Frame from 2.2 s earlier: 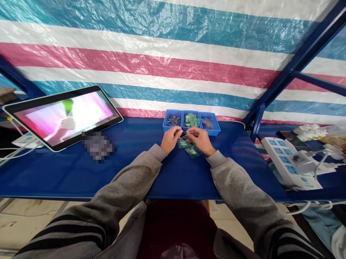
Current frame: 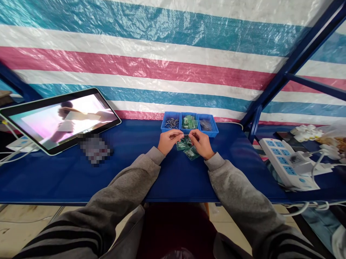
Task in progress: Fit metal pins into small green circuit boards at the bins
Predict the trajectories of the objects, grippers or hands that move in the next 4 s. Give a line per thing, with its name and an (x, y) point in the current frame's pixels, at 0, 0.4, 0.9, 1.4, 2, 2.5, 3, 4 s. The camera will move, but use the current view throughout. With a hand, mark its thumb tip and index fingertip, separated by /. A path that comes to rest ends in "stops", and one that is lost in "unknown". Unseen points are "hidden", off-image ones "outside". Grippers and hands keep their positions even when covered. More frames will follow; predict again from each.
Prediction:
small metal pin: (185, 135) (174, 126) hidden hidden hidden hidden hidden hidden
left hand: (184, 135)/(183, 134) (176, 124)/(176, 126) (178, 132)/(179, 132) (181, 141)/(179, 142) (179, 134)/(179, 136) (182, 133)/(182, 136) stops

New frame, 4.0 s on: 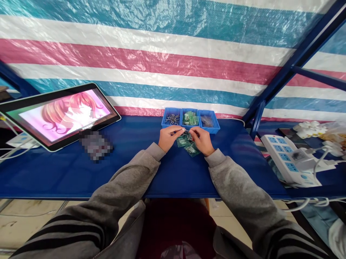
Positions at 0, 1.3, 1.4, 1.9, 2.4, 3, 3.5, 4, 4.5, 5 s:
small metal pin: hidden hidden hidden hidden hidden hidden hidden hidden (189, 131) (186, 159)
left hand: (185, 130)/(184, 131) (185, 131)/(183, 130) (184, 130)/(182, 130) (182, 128)/(181, 129) (175, 118)/(176, 114) (183, 138)/(183, 138) (183, 138)/(183, 139) (183, 137)/(183, 138) (184, 134)/(184, 132) (180, 131)/(180, 132)
right hand: (189, 130)/(189, 135) (190, 130)/(189, 136) (189, 131)/(188, 137) (189, 130)/(189, 136) (189, 130)/(189, 137) (186, 139)/(185, 136) (185, 139)/(185, 137) (186, 135)/(185, 135) (191, 127)/(188, 130) (188, 136)/(187, 137)

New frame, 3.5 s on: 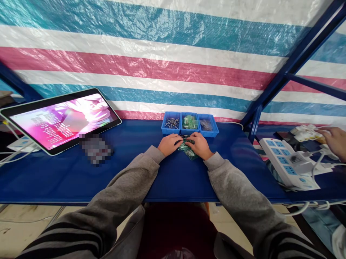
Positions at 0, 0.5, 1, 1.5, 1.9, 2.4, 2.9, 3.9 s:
small metal pin: hidden hidden (189, 135) (186, 162) (183, 166) (185, 138) stops
left hand: (183, 141)/(183, 142) (183, 141)/(183, 141) (184, 138)/(184, 136) (180, 134)/(180, 136) (179, 134)/(179, 135) (183, 135)/(184, 137) (184, 136)/(182, 138) (181, 133)/(180, 139)
right hand: (185, 142)/(184, 140) (186, 138)/(185, 139) (191, 130)/(187, 134) (187, 139)/(187, 141) (185, 168)/(187, 167) (186, 138)/(186, 140) (186, 137)/(187, 137) (186, 137)/(187, 136)

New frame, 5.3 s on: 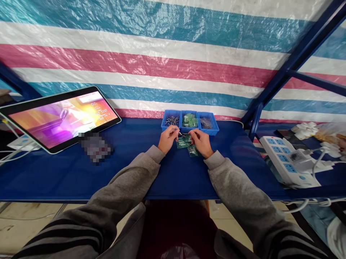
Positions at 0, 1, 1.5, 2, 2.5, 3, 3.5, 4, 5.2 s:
small metal pin: (181, 133) (185, 135) (185, 133) (171, 113) hidden hidden hidden hidden hidden
small metal pin: hidden hidden hidden hidden hidden hidden (177, 134) (184, 134) (185, 133)
left hand: (181, 129)/(179, 131) (185, 135)/(184, 130) (184, 135)/(185, 135) (172, 116)/(173, 113) (179, 136)/(181, 136) (177, 137)/(175, 137) (175, 135)/(173, 136) (183, 135)/(181, 137) (183, 133)/(182, 134)
right hand: (190, 131)/(188, 135) (187, 134)/(187, 138) (187, 133)/(189, 142) (194, 132)/(192, 134) (190, 138)/(189, 138) (190, 137)/(190, 138) (191, 136)/(190, 138) (188, 134)/(186, 136) (189, 133)/(187, 136)

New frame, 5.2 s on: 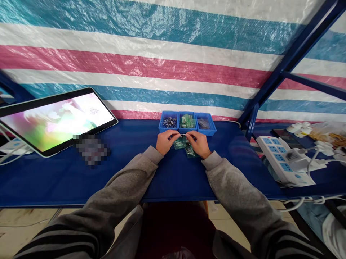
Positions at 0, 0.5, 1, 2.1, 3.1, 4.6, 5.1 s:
small metal pin: (183, 135) (182, 134) (183, 135) (182, 134) (182, 131) (174, 116) hidden
left hand: (180, 134)/(179, 136) (179, 134)/(180, 134) (180, 133)/(179, 134) (180, 134)/(181, 132) (179, 132)/(181, 131) (173, 118)/(175, 115) (182, 147)/(177, 140)

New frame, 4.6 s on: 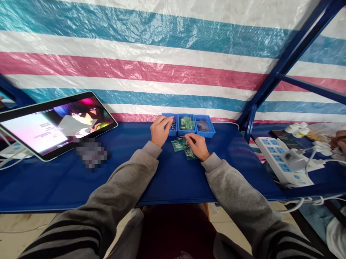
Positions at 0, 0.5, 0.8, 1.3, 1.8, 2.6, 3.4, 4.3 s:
small green circuit board in bag: (177, 145) (178, 145) (179, 142) (182, 137) (183, 137) (183, 135) (182, 138) (186, 123)
left hand: (172, 121)/(174, 118) (181, 149)/(176, 142) (180, 144)/(177, 141) (182, 137)/(180, 134) (181, 137)/(180, 133) (182, 137)/(182, 138) (181, 137)/(177, 134) (183, 122)/(185, 121)
right hand: (185, 136)/(183, 140) (185, 136)/(183, 140) (186, 136)/(184, 140) (185, 137)/(187, 140) (185, 137)/(188, 138) (185, 136)/(185, 138) (186, 135)/(187, 133) (192, 132)/(190, 134)

